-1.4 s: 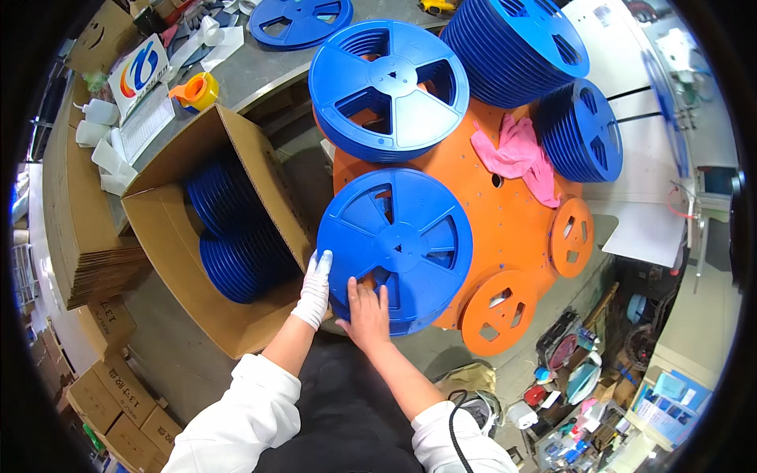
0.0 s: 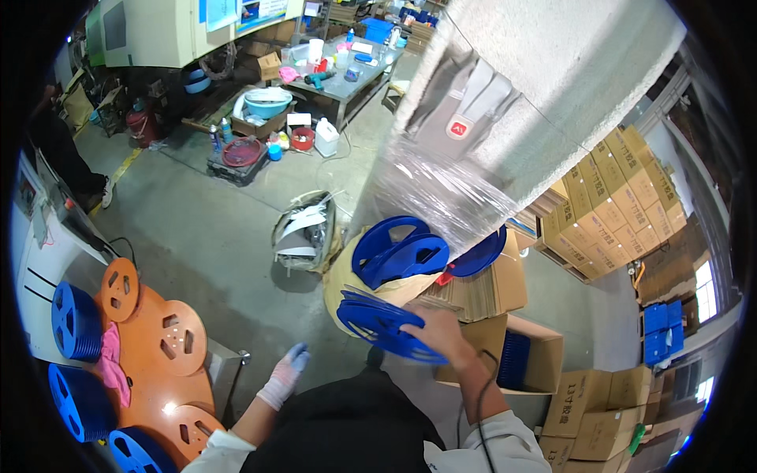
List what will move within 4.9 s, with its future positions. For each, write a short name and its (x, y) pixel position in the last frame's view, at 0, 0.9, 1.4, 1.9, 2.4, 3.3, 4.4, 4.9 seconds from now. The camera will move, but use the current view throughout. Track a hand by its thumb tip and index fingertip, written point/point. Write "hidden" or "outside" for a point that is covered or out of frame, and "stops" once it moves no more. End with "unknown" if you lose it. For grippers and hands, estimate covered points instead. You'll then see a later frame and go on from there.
stack of blue plastic reel discs: (386, 328) (395, 270) (402, 260) (428, 269) (428, 269) (428, 269) (428, 269) hidden
open cardboard box of blue reels: (504, 356) (504, 356) (504, 356) (504, 356) (504, 356) (510, 352) (544, 322) (557, 299)
left hand: (310, 356)/(308, 345) (399, 312)/(397, 314) (393, 311)/(390, 314) (384, 320)/(389, 308) (421, 374)/(419, 365) (450, 353)/(443, 350) (525, 371)/(520, 372) (572, 305)/(567, 303)
right hand: (404, 328)/(405, 310) (420, 260)/(418, 253) (408, 267)/(412, 240) (539, 391)/(546, 388) outside (518, 393)/(516, 401) (579, 338)/(575, 336) (602, 335)/(599, 335)

